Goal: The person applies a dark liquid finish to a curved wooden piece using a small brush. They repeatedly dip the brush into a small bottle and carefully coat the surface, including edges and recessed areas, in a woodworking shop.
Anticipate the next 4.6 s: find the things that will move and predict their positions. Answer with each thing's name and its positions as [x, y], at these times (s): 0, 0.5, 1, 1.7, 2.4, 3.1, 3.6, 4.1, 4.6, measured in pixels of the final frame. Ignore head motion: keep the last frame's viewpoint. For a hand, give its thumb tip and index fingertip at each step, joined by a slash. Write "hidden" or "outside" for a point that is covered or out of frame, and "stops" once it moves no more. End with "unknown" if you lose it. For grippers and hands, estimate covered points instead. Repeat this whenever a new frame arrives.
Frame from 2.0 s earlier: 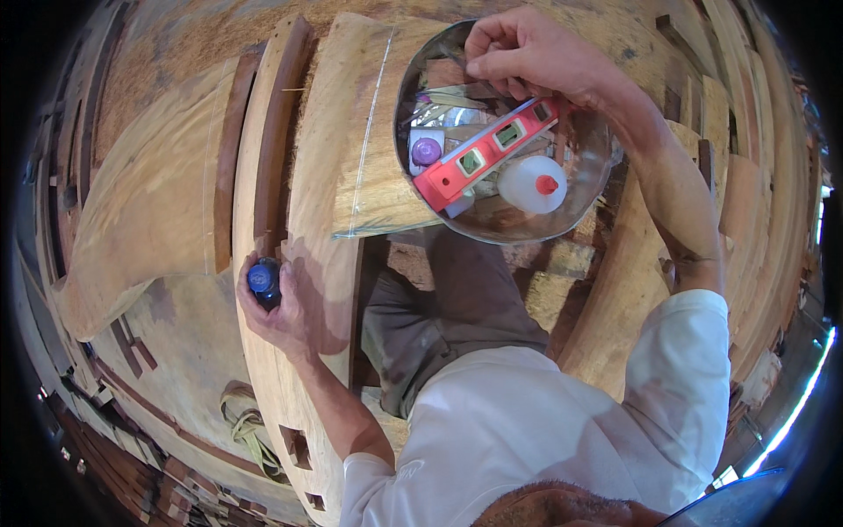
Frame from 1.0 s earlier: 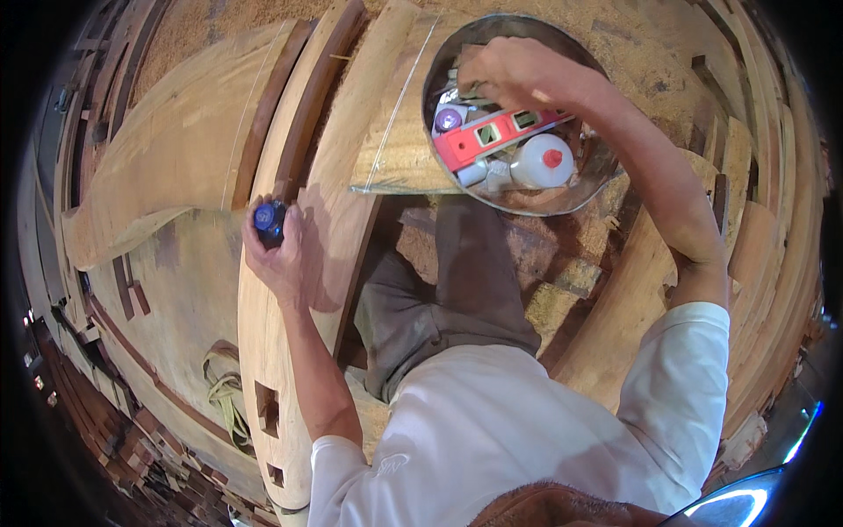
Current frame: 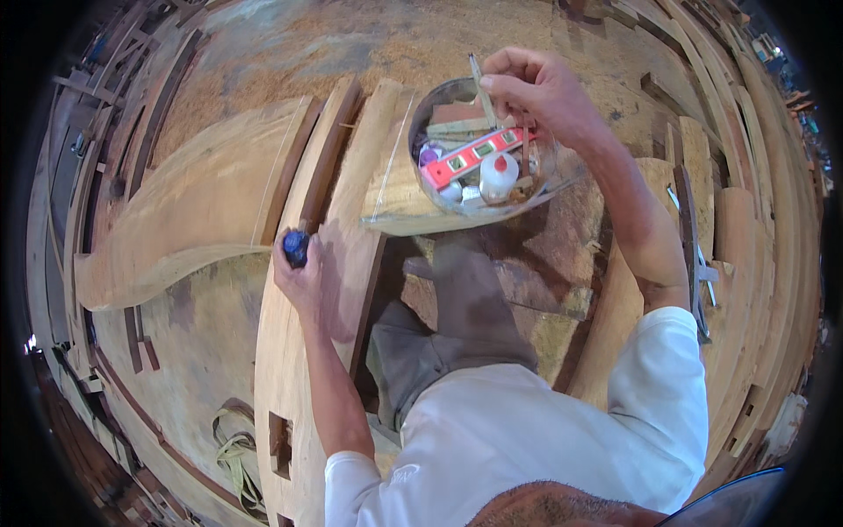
small dark ink bottle: [296, 250] [287, 326] [271, 315] [262, 307] [278, 313] [285, 316] [288, 320] [271, 349] [287, 347]
blue bottle cap: [294, 241] [283, 317] [267, 306] [262, 298] [275, 305] [282, 309] [284, 313] [266, 342] [283, 338]
round metal tool tin: [479, 149] [479, 149] [481, 145] [707, 334] [647, 444] [654, 459] [654, 459] hidden hidden
thin pale stick brush: [482, 88] hidden hidden hidden hidden hidden hidden hidden [303, 221]
left hand: [313, 237]/[289, 229] [302, 313]/[281, 306] [285, 303]/[267, 297] [279, 294]/[258, 286] [292, 306]/[275, 293] [295, 309]/[278, 298] [299, 314]/[278, 304] [277, 337]/[259, 336] [294, 334]/[269, 332]
right hand: [484, 82]/[480, 83] [579, 134]/[598, 130] [560, 123]/[539, 131] [695, 330]/[687, 331] [638, 451]/[631, 446] [661, 459]/[660, 460] [673, 262]/[674, 248] [408, 236]/[399, 221] [318, 219]/[307, 214]

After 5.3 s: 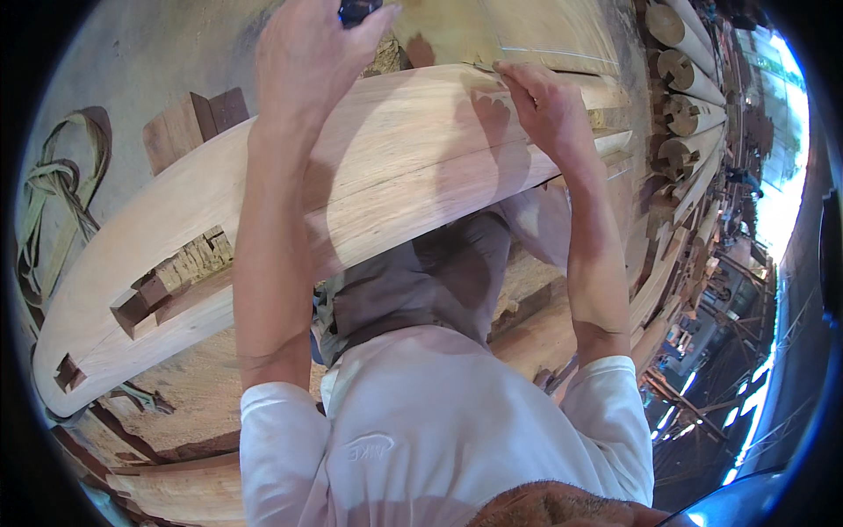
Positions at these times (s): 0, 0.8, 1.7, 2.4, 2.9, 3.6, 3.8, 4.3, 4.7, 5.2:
small dark ink bottle: [356, 11] hidden hidden hidden [457, 85] [450, 124] [444, 115] [439, 115] [403, 75] [416, 73]
blue bottle cap: hidden hidden hidden hidden [477, 82] [469, 122] [463, 113] [452, 114] [409, 68] [423, 64]
thin pale stick brush: [490, 71] [468, 58] [485, 64] [535, 112] [525, 184] [615, 97] [604, 81] [628, 111] [618, 194] [601, 213]
left hand: [387, 11]/outside outside outside [399, 4]/outside [482, 117]/[472, 70] [463, 153]/[468, 107] [453, 144]/[466, 98] [453, 142]/[461, 99] [417, 97]/[421, 63] [432, 93]/[435, 59]
right hand: [508, 80]/[504, 66] [484, 60]/[474, 53] [499, 71]/[500, 67] [554, 133]/[552, 115] [540, 193]/[542, 179] [620, 106]/[618, 102] [610, 87]/[612, 84] [631, 115]/[625, 110] [629, 205]/[624, 199] [610, 225]/[608, 220]

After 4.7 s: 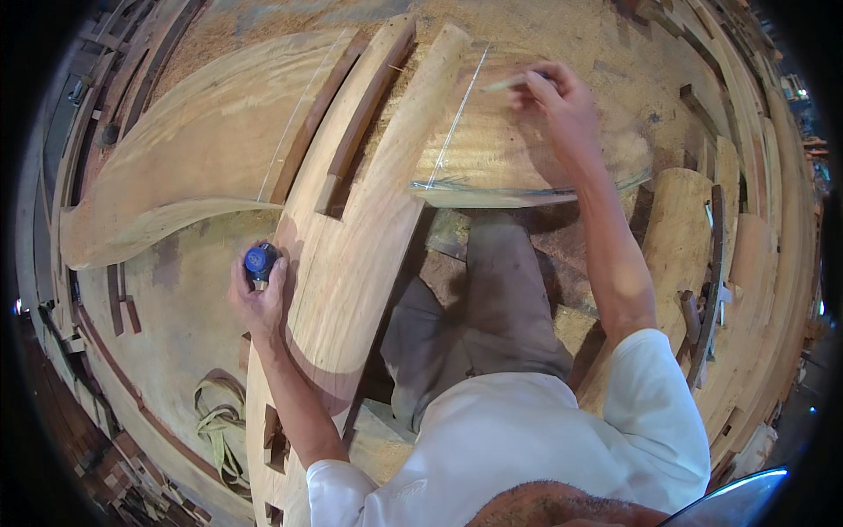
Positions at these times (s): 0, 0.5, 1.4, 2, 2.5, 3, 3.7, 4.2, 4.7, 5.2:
small dark ink bottle: [259, 266] [259, 260] [277, 248] [288, 245] [277, 250] [251, 261] [219, 274] [217, 248] [225, 246] [221, 254]
blue bottle cap: [257, 260] [256, 252] [277, 234] [287, 233] [277, 236] [246, 249] [209, 266] [213, 234] [224, 234] [220, 244]
thin pale stick brush: [508, 83] [532, 113] [563, 96] [577, 98] [558, 99] [549, 97] [537, 95] [438, 148] [403, 128] [416, 94]
left hand: [279, 262]/[262, 245] [280, 252]/[259, 239] [298, 247]/[271, 226] [302, 246]/[278, 233] [302, 245]/[273, 229] [292, 240]/[268, 231] [226, 250]/[208, 263] [228, 232]/[204, 236] [240, 231]/[217, 230] [238, 239]/[219, 242]
right hand: [530, 75]/[524, 74] [554, 110]/[550, 107] [582, 95]/[584, 94] [594, 98]/[592, 97] [576, 99]/[578, 97] [545, 88]/[537, 77] [547, 102]/[544, 93] [451, 157]/[448, 141] [404, 126]/[406, 116] [417, 97]/[412, 101]

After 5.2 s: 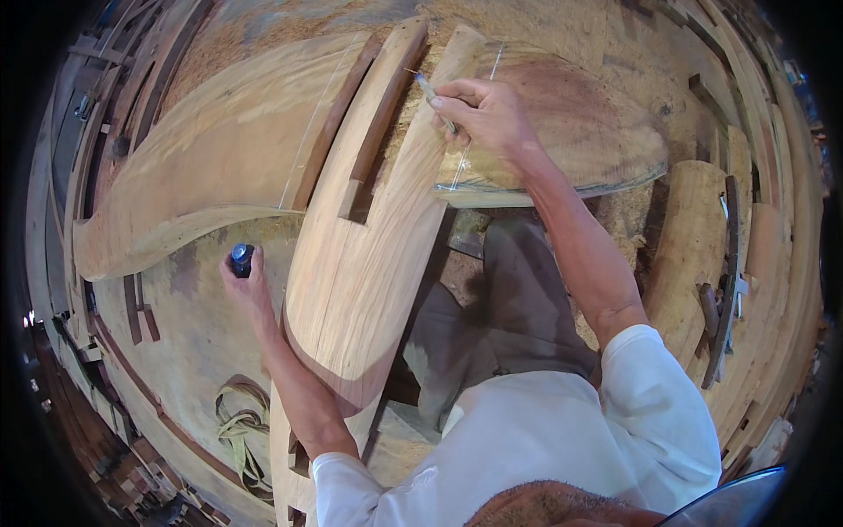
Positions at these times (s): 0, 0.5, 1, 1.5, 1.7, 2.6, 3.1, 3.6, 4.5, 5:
small dark ink bottle: [241, 263] [234, 265] [236, 261] [254, 261] [306, 229] [325, 216] [325, 217] [312, 206] hidden hidden
blue bottle cap: [240, 253] [230, 256] [235, 250] [253, 251] [302, 222] [315, 212] [319, 213] [306, 194] hidden hidden
thin pale stick brush: [433, 97] [441, 104] [401, 116] [427, 62] [429, 14] hidden hidden [389, 21] [301, 207] [303, 202]
left hand: [257, 248]/[239, 251] [249, 249]/[232, 250] [250, 244]/[231, 244] [273, 249]/[252, 244] [327, 227]/[303, 212] [350, 214]/[313, 199] [353, 213]/[316, 199] [333, 193]/[311, 191] [228, 257]/[213, 263] [222, 256]/[208, 263]
right hand: [435, 100]/[430, 105] [442, 104]/[437, 111] [413, 122]/[409, 112] [436, 64]/[436, 57] [438, 18]/[435, 13] [381, 23]/[376, 19] [376, 39]/[376, 39] [404, 12]/[401, 9] [302, 203]/[297, 201] [306, 197]/[303, 198]

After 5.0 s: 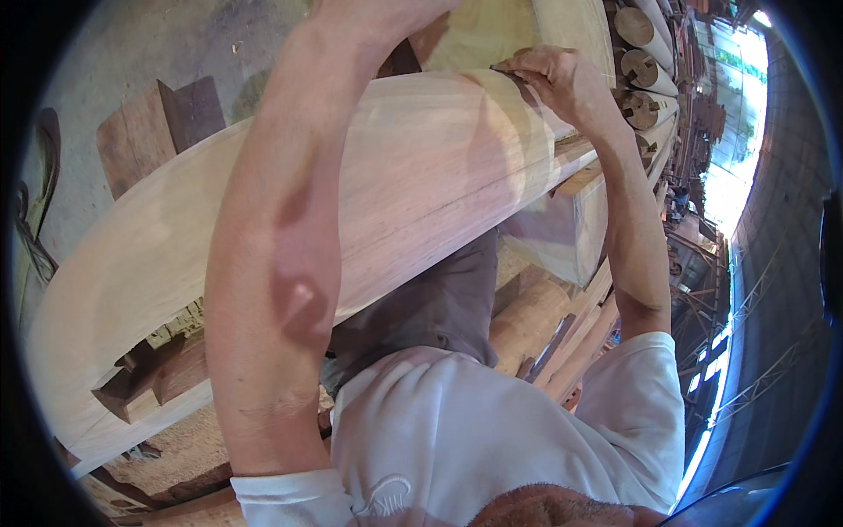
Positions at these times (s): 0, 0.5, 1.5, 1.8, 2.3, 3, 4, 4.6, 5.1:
small dark ink bottle: hidden hidden outside [491, 8] [491, 19] [476, 33] [434, 18] [440, 10] [463, 3]
blue bottle cap: hidden hidden [520, 2] [527, 3] [521, 18] [515, 43] [577, 48] [586, 62] [586, 62]
thin pale stick brush: [504, 66] [508, 66] [561, 51] hidden hidden hidden [535, 44] [538, 84] [565, 84]
left hand: outside outside [507, 41]/outside [509, 52]/[496, 6] [485, 43]/[485, 11] [470, 76]/[474, 31] [442, 52]/[459, 8] [454, 49]/[462, 2] [474, 39]/outside
right hand: [522, 75]/[510, 67] [530, 67]/[521, 60] [583, 61]/[588, 57] [512, 12]/outside [502, 10]/[500, 7] [511, 52]/[508, 29] [565, 55]/[580, 40] [541, 102]/[547, 94] [572, 106]/[570, 87]

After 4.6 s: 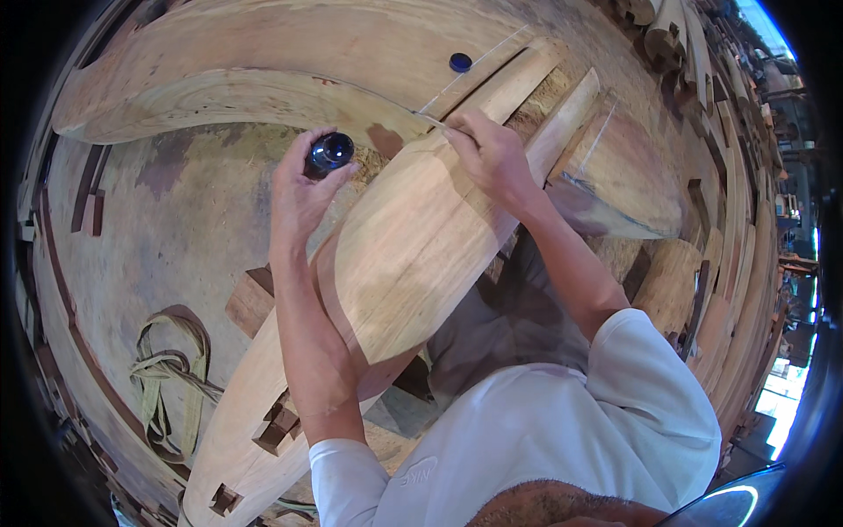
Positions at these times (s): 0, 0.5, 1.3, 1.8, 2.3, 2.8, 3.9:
small dark ink bottle: [328, 154] [328, 144] [325, 149] [328, 152] [306, 145] hidden hidden
thin pale stick brush: [436, 123] [414, 129] [353, 149] [361, 157] [397, 132] [420, 100] [409, 132]
left hand: [356, 166]/[337, 133] [355, 153]/[333, 122] [352, 159]/[325, 123] [350, 162]/[329, 126] [333, 152]/[302, 129] [310, 136]/[284, 125] [304, 137]/[281, 131]
right hand: [450, 132]/[451, 122] [432, 137]/[425, 122] [360, 162]/[357, 152] [361, 158]/[354, 145] [428, 132]/[416, 125] [442, 100]/[433, 88] [423, 127]/[417, 121]

